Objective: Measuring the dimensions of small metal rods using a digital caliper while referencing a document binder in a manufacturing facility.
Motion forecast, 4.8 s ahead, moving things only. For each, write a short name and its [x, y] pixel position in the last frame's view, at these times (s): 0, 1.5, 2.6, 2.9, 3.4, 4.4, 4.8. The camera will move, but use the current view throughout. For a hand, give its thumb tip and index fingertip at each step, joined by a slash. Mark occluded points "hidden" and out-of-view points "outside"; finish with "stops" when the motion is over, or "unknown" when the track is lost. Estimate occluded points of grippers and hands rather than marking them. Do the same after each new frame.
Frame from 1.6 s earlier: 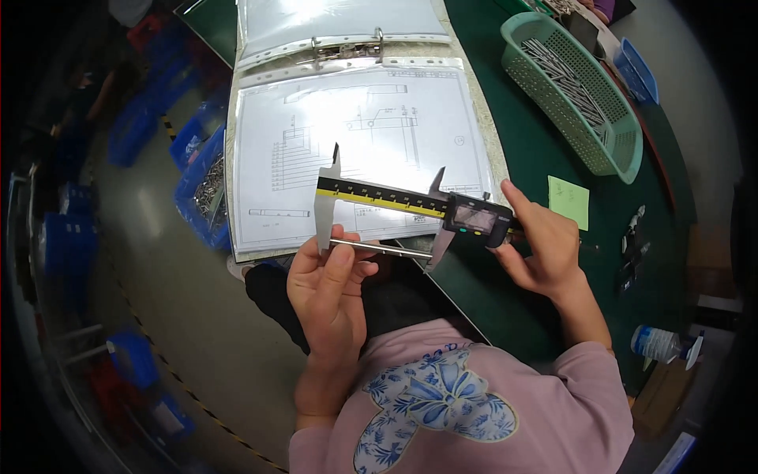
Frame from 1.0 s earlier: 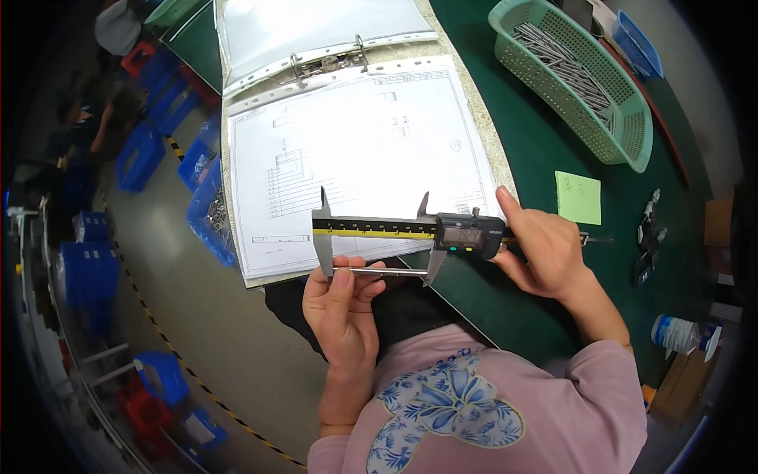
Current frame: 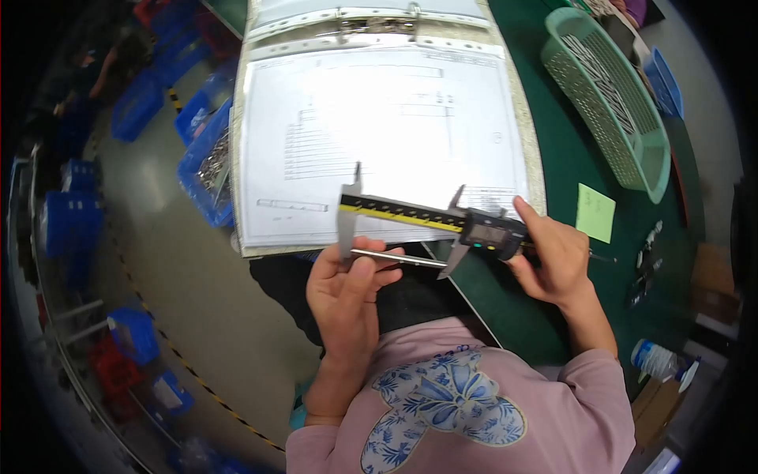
digital caliper: [456, 224] [462, 221] [459, 231] [450, 230] [565, 128] [656, 225] [673, 213]
green plastic basket of rods: [605, 100] [605, 100] [605, 100] [605, 100] [605, 100] [609, 185] [604, 173]
small metal rod: [399, 258] [396, 267] [400, 270] [396, 273] [376, 264] hidden hidden
left hand: [361, 260]/[362, 239] [352, 267]/[358, 244] [377, 273]/[377, 240] [372, 273]/[378, 246] [344, 255]/[350, 233] [590, 125]/[593, 112] [578, 148]/[578, 144]
right hand: [508, 250]/[522, 197] [512, 251]/[528, 193] [508, 263]/[517, 204] [502, 260]/[511, 200] [589, 191]/[624, 147] [649, 277]/[655, 273] [660, 261]/[664, 259]

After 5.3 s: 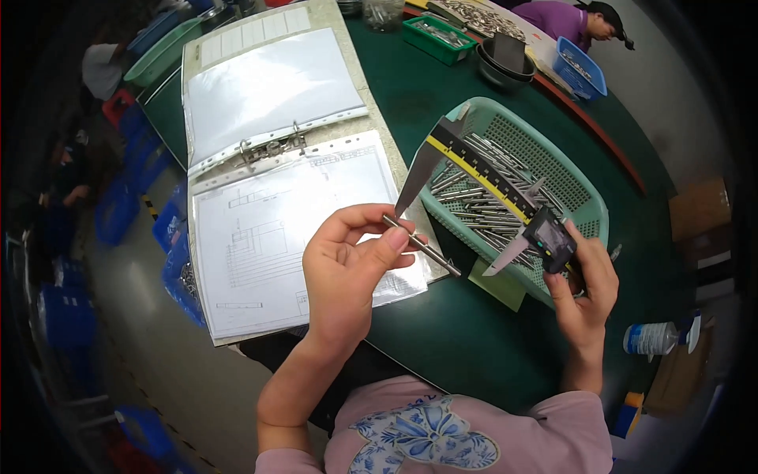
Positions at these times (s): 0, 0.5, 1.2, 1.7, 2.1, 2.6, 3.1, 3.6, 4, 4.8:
digital caliper: [523, 213] [471, 234] [453, 246] [436, 255] [435, 249] [440, 252] [434, 254] [427, 255] [617, 152] [604, 135]
small metal rod: [422, 245] [384, 274] [371, 282] [364, 290] [363, 284] [364, 290] [363, 290] [361, 289] [444, 183] hidden
left hand: [401, 231]/[393, 210] [357, 270]/[352, 249] [336, 276]/[333, 259] [326, 285]/[323, 262] [323, 277]/[324, 260] [320, 284]/[326, 268] [321, 288]/[323, 265] [325, 284]/[325, 266] [438, 173]/[432, 149] [498, 207]/[501, 203]
right hand: [551, 271]/[570, 224] [514, 287]/[526, 230] [498, 285]/[515, 236] [489, 293]/[511, 267] [492, 290]/[504, 244] [489, 286]/[507, 243] [483, 293]/[507, 265] [482, 295]/[499, 256] [601, 215]/[634, 180] [609, 202]/[633, 174]

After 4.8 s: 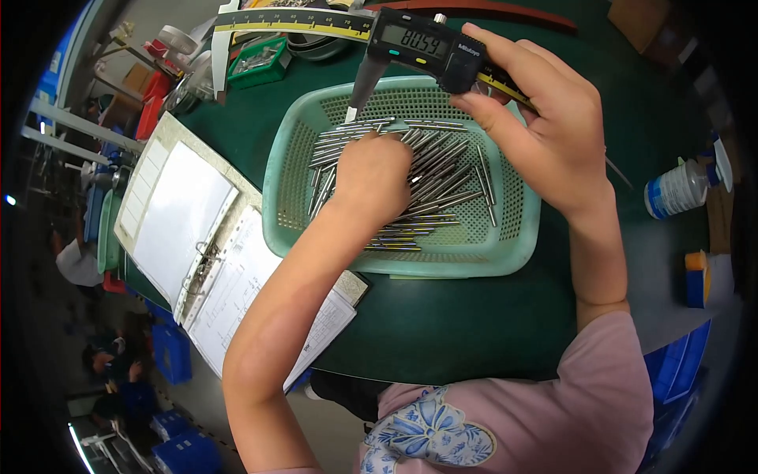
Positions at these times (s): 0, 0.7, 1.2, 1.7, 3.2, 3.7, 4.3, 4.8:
digital caliper: [385, 32] [334, 198] [346, 159] [349, 166] [323, 247] [322, 150] [353, 122] [353, 148]
small metal rod: hidden [266, 283] [274, 266] [276, 283] [281, 315] [265, 270] [282, 201] [269, 235]
left hand: [395, 175]/[396, 168] [249, 287]/[242, 271] [255, 276]/[251, 257] [256, 294]/[254, 271] [245, 326]/[240, 308] [231, 269]/[228, 254] [241, 205]/[244, 189] [229, 241]/[231, 224]
right hand: [475, 96]/[473, 33] [423, 212]/[375, 160] [435, 175]/[395, 132] [439, 181]/[399, 139] [410, 255]/[408, 214] [431, 187]/[416, 138] [450, 148]/[433, 94] [431, 172]/[418, 128]

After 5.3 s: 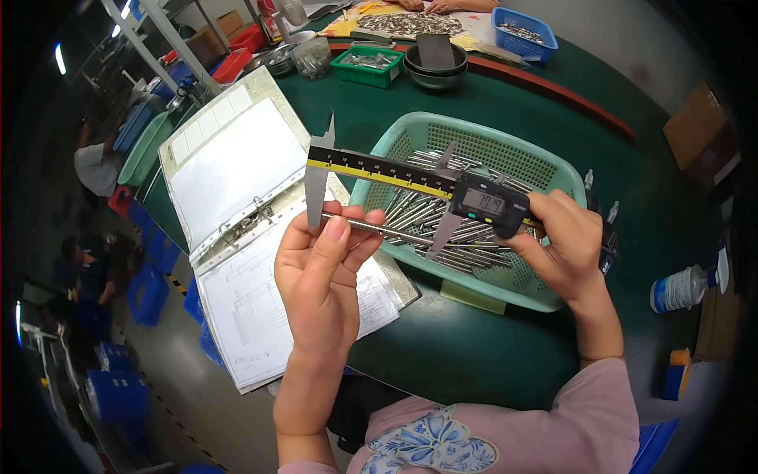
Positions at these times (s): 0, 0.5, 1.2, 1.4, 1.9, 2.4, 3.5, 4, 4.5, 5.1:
digital caliper: [452, 192] [438, 198] [431, 204] [436, 201] [415, 261] [402, 278] [372, 245] [381, 233] [439, 149] [418, 207]
small metal rod: [377, 229] [369, 239] [365, 245] [366, 248] [324, 285] hidden hidden hidden [317, 281] [336, 287]
left hand: [333, 222]/[337, 209] [323, 230]/[328, 218] [317, 239]/[323, 221] [322, 240]/[326, 227] [317, 267]/[310, 263] [329, 267]/[320, 259] [326, 258]/[313, 252] [326, 256]/[314, 250] [318, 270]/[313, 270] [325, 279]/[321, 276]
right hand: [507, 236]/[527, 204] [506, 242]/[510, 197] [496, 250]/[516, 217] [503, 244]/[517, 205] [481, 276]/[488, 249] [426, 292]/[434, 272] [411, 256]/[400, 228] [420, 246]/[409, 217] [474, 171]/[474, 136] [448, 217]/[466, 204]

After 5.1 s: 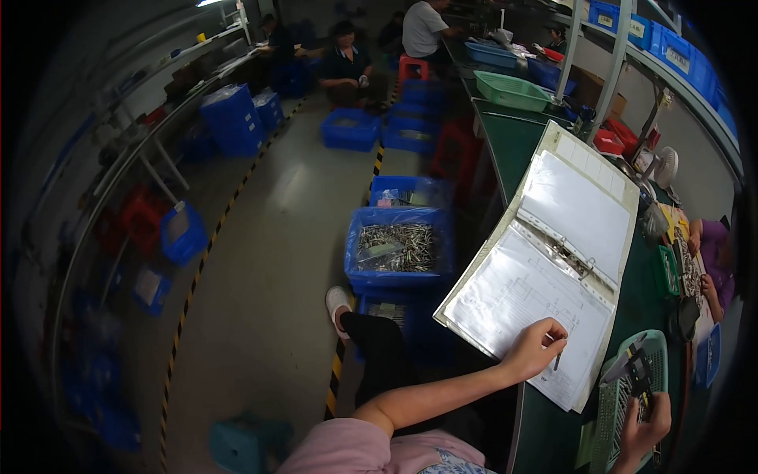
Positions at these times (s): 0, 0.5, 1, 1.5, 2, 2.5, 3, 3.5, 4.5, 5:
digital caliper: [641, 379] [618, 389] [611, 390] [616, 388] [605, 395] [604, 398] [606, 400] [612, 399] [617, 395] [623, 404]
small metal rod: [559, 354] [553, 356] [553, 357] [564, 368] [560, 374] [559, 379] [556, 382] [549, 387] [537, 360] [550, 372]
left hand: [563, 343]/[562, 339] [556, 347]/[557, 343] [554, 341]/[554, 337] [563, 340]/[567, 345] [561, 346]/[567, 351] [561, 353]/[567, 357] [561, 351]/[568, 360] [557, 358]/[564, 368] [528, 341]/[533, 335] [546, 359]/[548, 353]
right hand: [641, 398]/[652, 402] [616, 402]/[628, 406] [609, 403]/[623, 406] [613, 409]/[624, 399] [603, 412]/[616, 400] [600, 413]/[613, 408] [605, 415]/[617, 409] [613, 413]/[621, 410] [604, 404]/[627, 415] [621, 414]/[644, 397]

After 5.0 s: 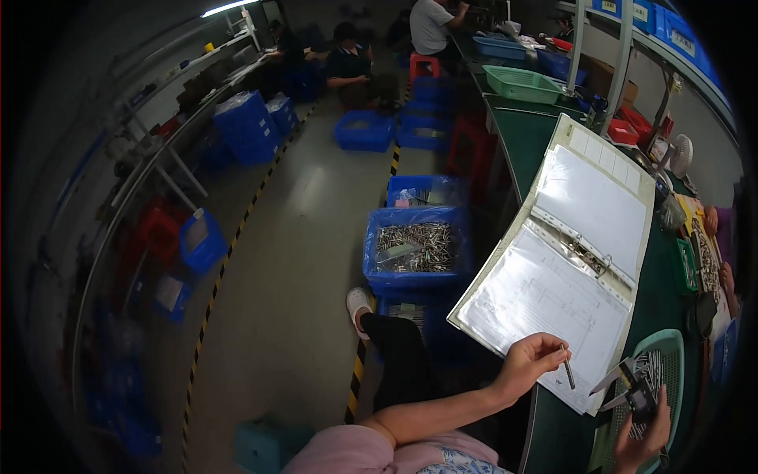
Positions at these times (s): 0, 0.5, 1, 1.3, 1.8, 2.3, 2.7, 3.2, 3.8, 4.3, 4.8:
digital caliper: [641, 402] [629, 408] [633, 377] [629, 384] [618, 368] [611, 372] [604, 369] [598, 367] [593, 380] [542, 378] [546, 381]
small metal rod: [567, 366] [564, 351] [567, 374] [560, 362] [561, 362] [563, 366] [560, 365] [553, 366] [548, 379] [495, 384] [499, 386]
left hand: [563, 353]/[566, 347] [555, 349]/[558, 340] [555, 357]/[559, 350] [548, 346]/[550, 337] [550, 348]/[553, 337] [549, 347]/[553, 339] [545, 347]/[549, 338] [539, 347]/[544, 334] [536, 372]/[542, 360] [485, 377]/[487, 372] [489, 374]/[492, 368]
right hand: [638, 412]/[662, 394] [643, 414]/[680, 393] [629, 411]/[655, 395] [624, 412]/[661, 390] [624, 408]/[648, 383] [618, 410]/[641, 383] [613, 406]/[635, 390] [609, 408]/[629, 401] [604, 413]/[622, 407] [563, 414]/[584, 404] [563, 419]/[584, 409]

